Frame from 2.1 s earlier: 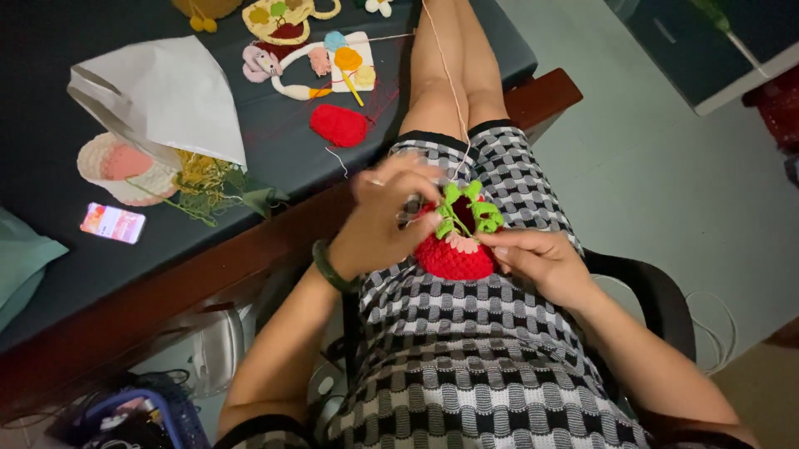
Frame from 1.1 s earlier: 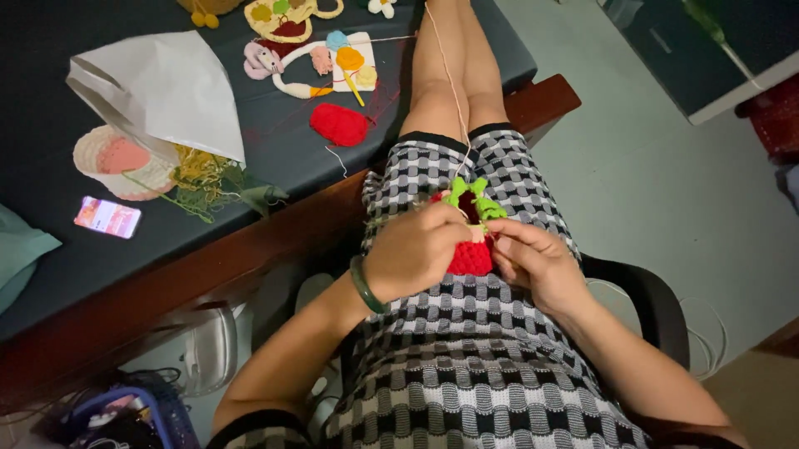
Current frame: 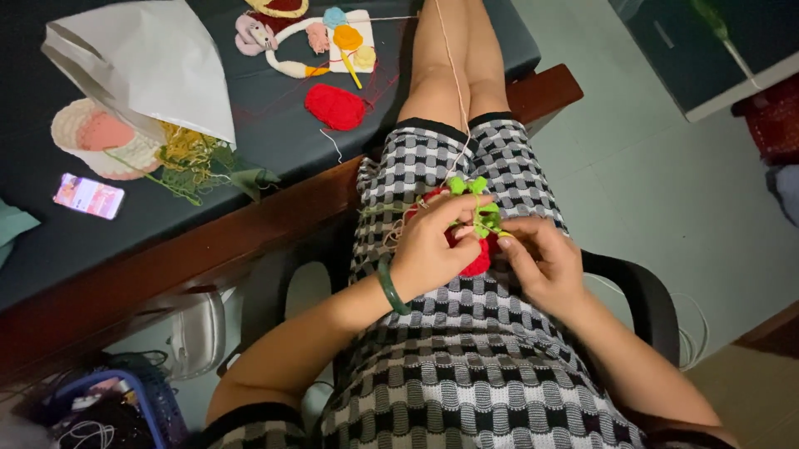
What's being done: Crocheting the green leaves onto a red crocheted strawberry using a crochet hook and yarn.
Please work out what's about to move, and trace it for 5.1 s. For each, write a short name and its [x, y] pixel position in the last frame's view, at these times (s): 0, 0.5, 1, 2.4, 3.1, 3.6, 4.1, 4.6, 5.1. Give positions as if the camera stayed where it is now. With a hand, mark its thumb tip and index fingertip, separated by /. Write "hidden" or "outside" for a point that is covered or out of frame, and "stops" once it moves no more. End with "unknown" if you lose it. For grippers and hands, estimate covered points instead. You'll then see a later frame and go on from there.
red crocheted strawberry with green leaves: [466, 229] [466, 231] [466, 231] [461, 230] [454, 214] [453, 215] [452, 212] [470, 212] [467, 226]
crochet hook with yellow handle: [503, 234] [501, 234] [499, 239] [498, 227] [490, 224] [490, 232] [492, 235] [498, 223] [494, 227]
left hand: [468, 234]/[488, 197] [464, 236]/[487, 198] [464, 237]/[485, 196] [457, 235]/[484, 198] [453, 230]/[483, 186] [453, 229]/[487, 194] [456, 235]/[490, 208] [472, 229]/[473, 177] [457, 230]/[471, 188]
right hand: [501, 238]/[501, 225] [512, 240]/[502, 234] [507, 244]/[499, 239] [502, 233]/[483, 218] [509, 232]/[486, 220] [511, 242]/[488, 231] [511, 247]/[487, 232] [501, 227]/[497, 211] [514, 236]/[496, 224]

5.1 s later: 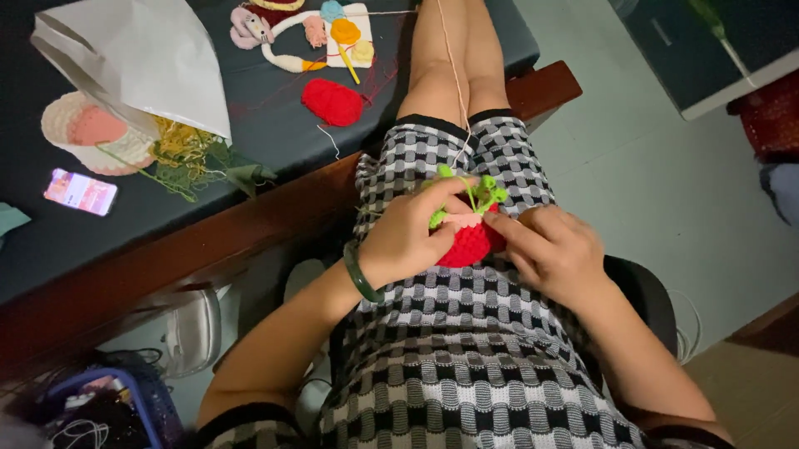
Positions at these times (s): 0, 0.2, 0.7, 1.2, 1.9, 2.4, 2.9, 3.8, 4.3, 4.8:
crochet hook with yellow handle: [493, 223] [494, 227] [491, 227] [503, 226] [500, 236] [503, 247] [501, 229] [497, 237] [498, 245] [497, 229]
left hand: [456, 226]/[470, 184] [455, 227]/[473, 188] [456, 226]/[477, 189] [478, 236]/[493, 180] [469, 245]/[494, 192] [469, 249]/[506, 205] [482, 232]/[491, 178] [459, 239]/[497, 186] [462, 240]/[502, 196] [475, 231]/[494, 190]
right hand: [513, 232]/[495, 220] [518, 237]/[497, 225] [506, 236]/[483, 221] [506, 234]/[500, 223] [509, 236]/[502, 237] [516, 251]/[504, 252] [510, 235]/[491, 212] [508, 242]/[487, 231] [526, 257]/[497, 241] [497, 236]/[487, 223]

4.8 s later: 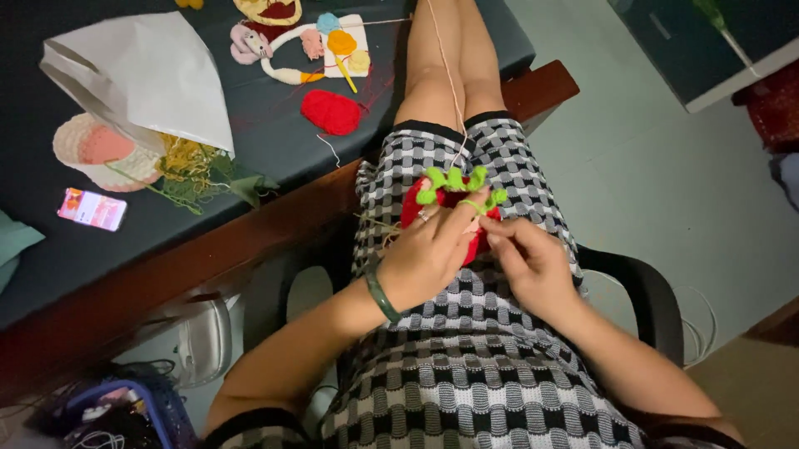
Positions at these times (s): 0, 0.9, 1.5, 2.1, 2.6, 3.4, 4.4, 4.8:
red crocheted strawberry with green leaves: [453, 212] [461, 226] [450, 206] [445, 217] [443, 215] [440, 208] [434, 210] [432, 207]
crochet hook with yellow handle: [492, 229] [486, 227] [502, 232] [498, 270] [495, 265] [484, 264] [454, 253] [465, 247]
left hand: [469, 233]/[485, 192] [455, 229]/[467, 177] [456, 229]/[486, 210] [453, 310]/[450, 309] [423, 301]/[439, 298] [463, 245]/[491, 240] [427, 209]/[476, 172] [433, 237]/[473, 168]
right hand: [492, 237]/[482, 224] [505, 236]/[485, 224] [501, 243]/[481, 229] [498, 282]/[473, 274] [496, 276]/[470, 265] [485, 278]/[463, 265] [458, 268]/[432, 250] [468, 261]/[443, 242]

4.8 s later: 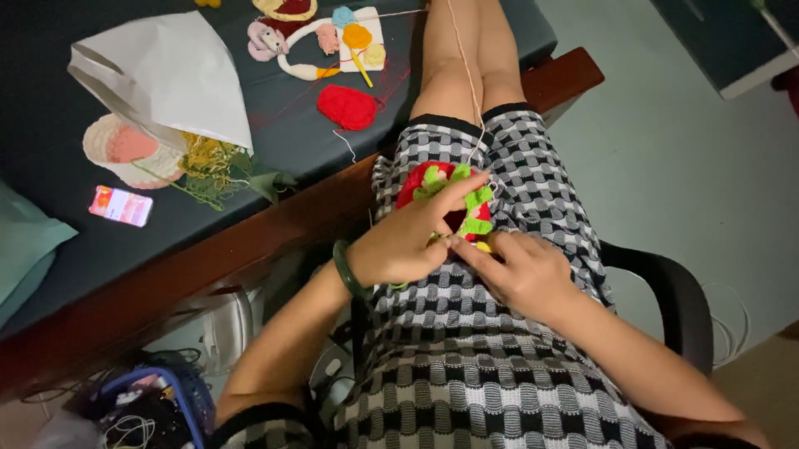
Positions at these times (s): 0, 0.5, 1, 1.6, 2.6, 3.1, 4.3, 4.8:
crochet hook with yellow handle: [481, 246] [479, 244] [482, 244] [478, 227] [480, 222] [486, 217] [484, 228] [486, 230]
left hand: [447, 237]/[488, 166] [439, 255]/[474, 176] [451, 255]/[477, 176] [439, 223]/[451, 165] [460, 231]/[464, 190] [452, 236]/[463, 187] [456, 236]/[469, 201] [453, 237]/[466, 205]
right hand: [484, 260]/[457, 240] [484, 255]/[453, 238] [486, 254]/[456, 239] [493, 237]/[474, 219] [488, 230]/[470, 211] [491, 224]/[475, 204] [488, 238]/[475, 222] [493, 237]/[477, 225]

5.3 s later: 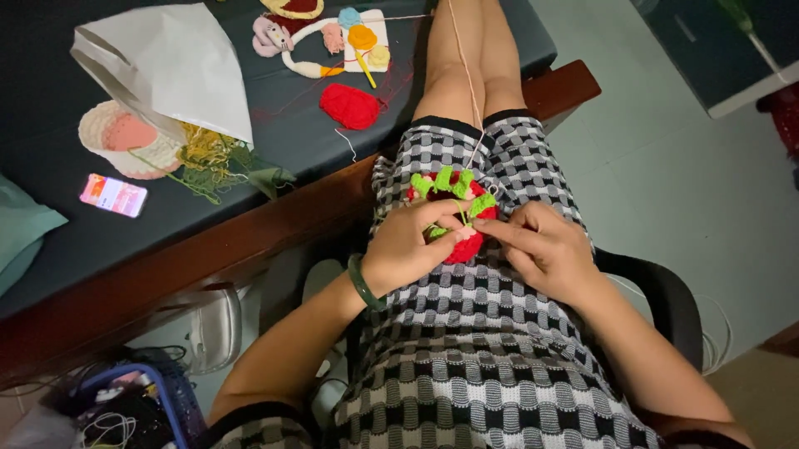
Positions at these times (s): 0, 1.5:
crochet hook with yellow handle: [487, 229] [498, 245]
left hand: [458, 239]/[474, 205] [464, 245]/[482, 226]
right hand: [508, 235]/[483, 226] [531, 241]/[489, 244]

